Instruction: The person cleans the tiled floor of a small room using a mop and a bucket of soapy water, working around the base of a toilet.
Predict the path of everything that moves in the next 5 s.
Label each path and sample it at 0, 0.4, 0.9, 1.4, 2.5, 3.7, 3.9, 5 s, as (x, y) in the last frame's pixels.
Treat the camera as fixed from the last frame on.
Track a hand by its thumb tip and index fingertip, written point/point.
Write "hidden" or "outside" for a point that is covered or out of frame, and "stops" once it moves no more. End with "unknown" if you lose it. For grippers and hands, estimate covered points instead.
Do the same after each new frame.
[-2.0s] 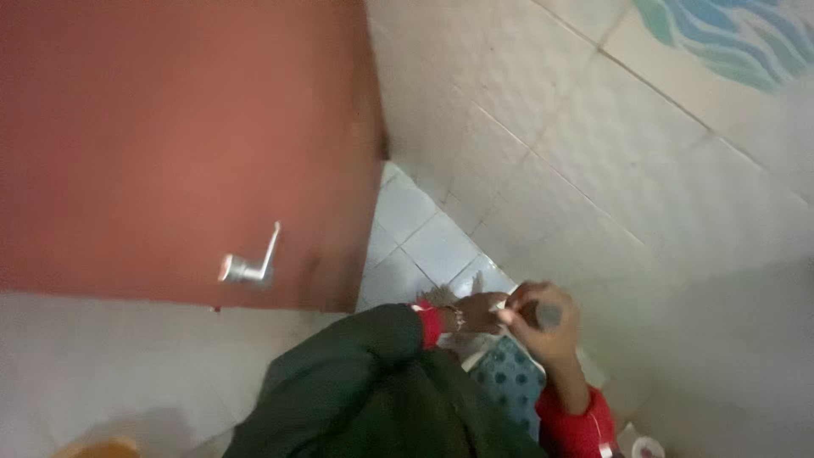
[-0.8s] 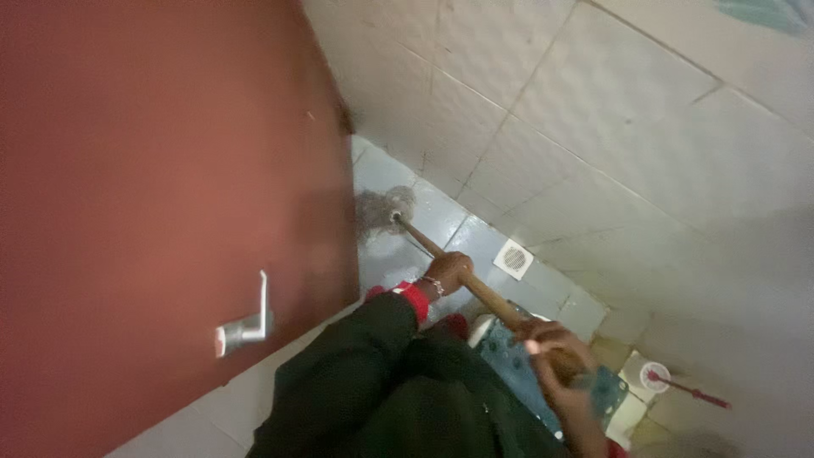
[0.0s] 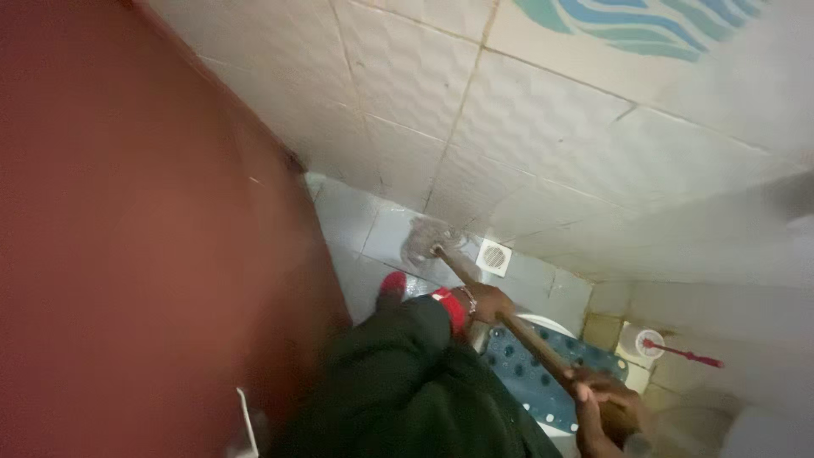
wooden-handled string mop: (501, 312) (435, 261) (398, 259) (468, 291) (410, 254) (471, 285) (435, 266) (478, 289)
left hand: (500, 321)/(498, 316) (438, 269)/(435, 266) (400, 257)/(402, 257) (473, 301)/(478, 300) (411, 261)/(413, 258) (471, 299)/(471, 292) (430, 274)/(431, 274) (483, 310)/(487, 304)
right hand: (573, 388)/(586, 402) (495, 319)/(497, 320) (455, 339)/(461, 335) (514, 375)/(516, 374) (455, 335)/(461, 328) (544, 372)/(553, 374) (514, 342)/(524, 344) (504, 369)/(517, 373)

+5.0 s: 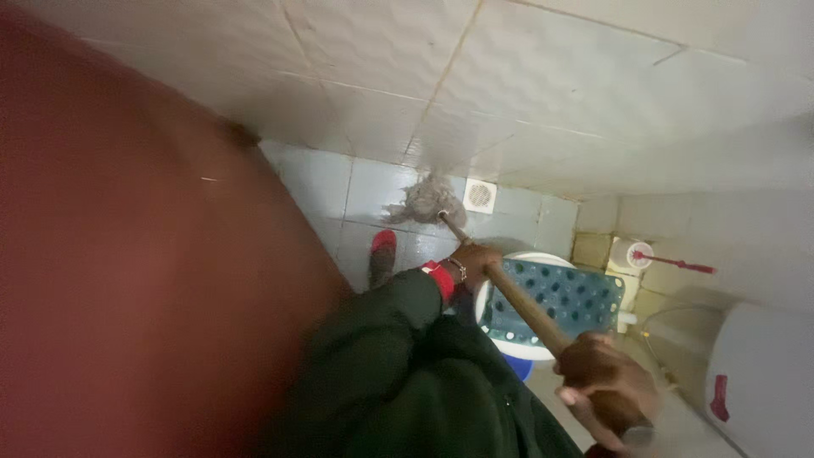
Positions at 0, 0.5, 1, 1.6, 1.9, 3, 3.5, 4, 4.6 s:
wooden-handled string mop: (493, 271) (412, 231) (373, 213) (368, 221) (411, 236) (402, 226) (460, 258) (540, 290) (500, 267)
left hand: (492, 276)/(495, 268) (413, 224)/(408, 220) (383, 194)/(377, 196) (366, 218)/(364, 210) (412, 230)/(407, 227) (396, 230)/(392, 222) (448, 251)/(445, 250) (519, 283)/(526, 278) (479, 262)/(479, 260)
right hand: (563, 395)/(576, 393) (519, 314)/(525, 315) (571, 374)/(573, 366) (440, 318)/(448, 310) (491, 345)/(499, 338) (504, 316)/(514, 314) (553, 369)/(566, 367) (545, 399)/(570, 405) (598, 405)/(613, 400)

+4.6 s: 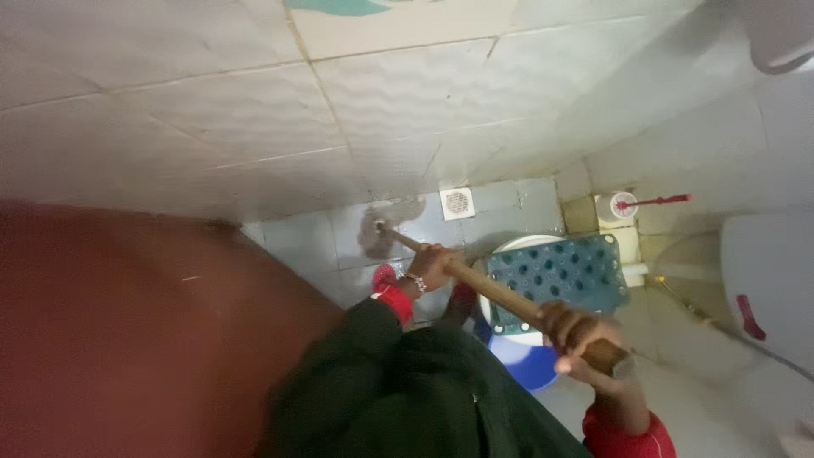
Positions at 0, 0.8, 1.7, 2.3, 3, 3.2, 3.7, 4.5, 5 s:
wooden-handled string mop: (458, 268) (421, 283) (460, 279) (500, 288) (686, 275) (619, 224) (535, 232) (511, 250) (558, 231)
left hand: (454, 268)/(453, 266) (418, 270)/(415, 269) (455, 278)/(459, 271) (471, 285)/(473, 277) (621, 277)/(624, 273) (595, 230)/(601, 229) (510, 241)/(515, 241) (484, 255)/(487, 253) (522, 229)/(540, 234)
right hand: (557, 370)/(569, 360) (518, 365)/(524, 356) (494, 400)/(514, 386) (575, 358)/(593, 365) outside (607, 268)/(610, 276) (516, 248)/(525, 259) (489, 286)/(494, 309) (528, 240)/(534, 253)

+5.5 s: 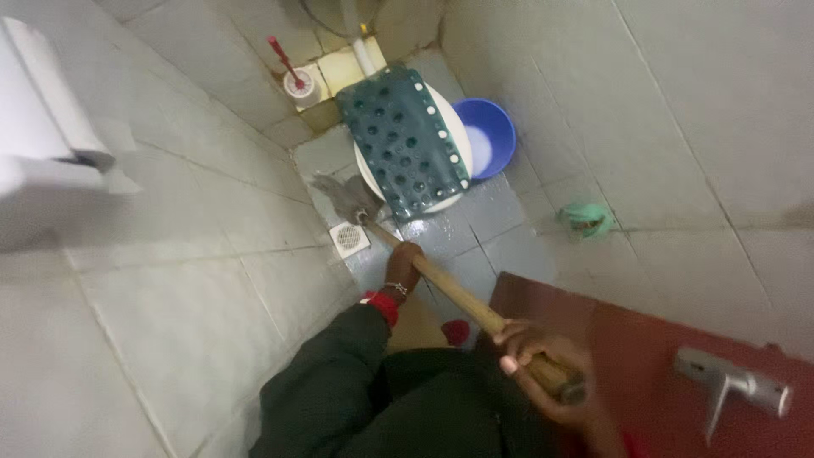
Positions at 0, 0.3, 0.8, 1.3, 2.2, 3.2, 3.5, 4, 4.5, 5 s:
wooden-handled string mop: (424, 266) (483, 308) (527, 297) (485, 275) (517, 272) (536, 275) (515, 274) (583, 250) (669, 242) (695, 228)
red-brown door with metal handle: (661, 382) (661, 382) (661, 382) (661, 382) (661, 382) (661, 382) (661, 382) (661, 382) (661, 382) outside
left hand: (423, 256)/(422, 257) (481, 293)/(479, 290) (531, 289)/(522, 281) (473, 280)/(468, 276) (510, 281)/(500, 274) (523, 296)/(517, 285) (505, 292)/(495, 284) (555, 254)/(557, 250) (674, 257)/(673, 245) (693, 239)/(702, 224)
right hand: (504, 374)/(509, 362) (568, 447)/(581, 442) (532, 422)/(546, 426) (601, 382)/(609, 379) (660, 404)/(666, 390) (711, 419)/(662, 388) (635, 361)/(635, 368) (662, 335)/(682, 340) (709, 289)/(775, 290) (672, 262)/(705, 275)

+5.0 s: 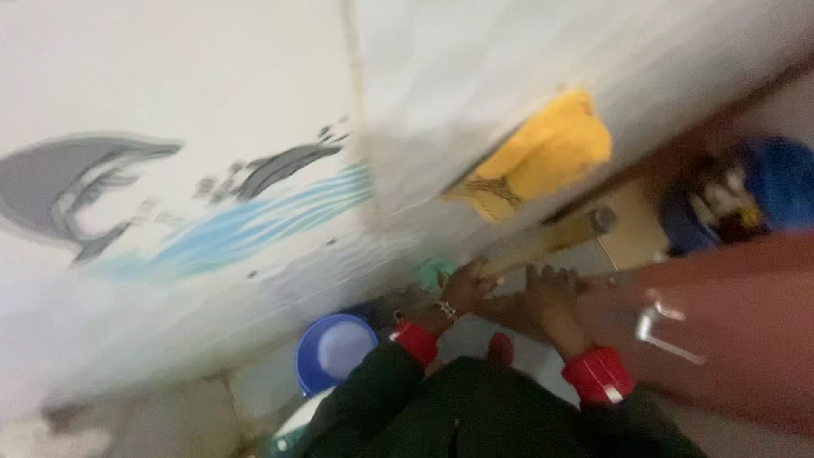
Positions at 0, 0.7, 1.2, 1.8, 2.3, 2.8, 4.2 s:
wooden-handled string mop: (491, 270) (448, 252) (435, 255) (445, 294) (444, 302) (473, 307) (713, 284)
red-brown door with metal handle: (687, 343) (673, 252) outside stops
left hand: (502, 280)/(488, 258) (461, 263)/(449, 258) (447, 267)/(436, 266) (461, 300)/(452, 291) (455, 307)/(446, 297) (469, 296)/(460, 283) (683, 281)/(674, 282)
right hand: (517, 296)/(534, 269) (463, 322)/(453, 295) (461, 292)/(472, 239) (474, 262)/(473, 245) (468, 310)/(465, 284) (561, 319)/(578, 309) outside

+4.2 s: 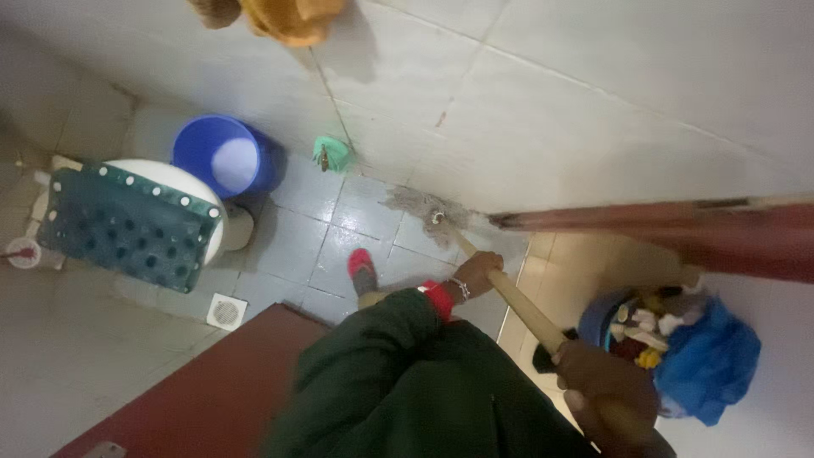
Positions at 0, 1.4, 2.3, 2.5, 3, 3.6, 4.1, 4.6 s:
wooden-handled string mop: (499, 279) (436, 279) (502, 294) (481, 282) (428, 292) (452, 320) (386, 300) (437, 360)
left hand: (506, 276)/(499, 272) (433, 259)/(433, 246) (483, 291)/(488, 282) (460, 275)/(463, 270) (400, 281)/(393, 271) (413, 300)/(406, 291) (384, 292)/(379, 283) (406, 300)/(402, 292)
right hand: (568, 381)/(560, 378) (516, 399)/(522, 386) (669, 413)/(648, 413) (622, 368)/(611, 371) (502, 333)/(509, 338) (568, 397)/(570, 394) (463, 340)/(467, 342) (543, 426)/(550, 425)

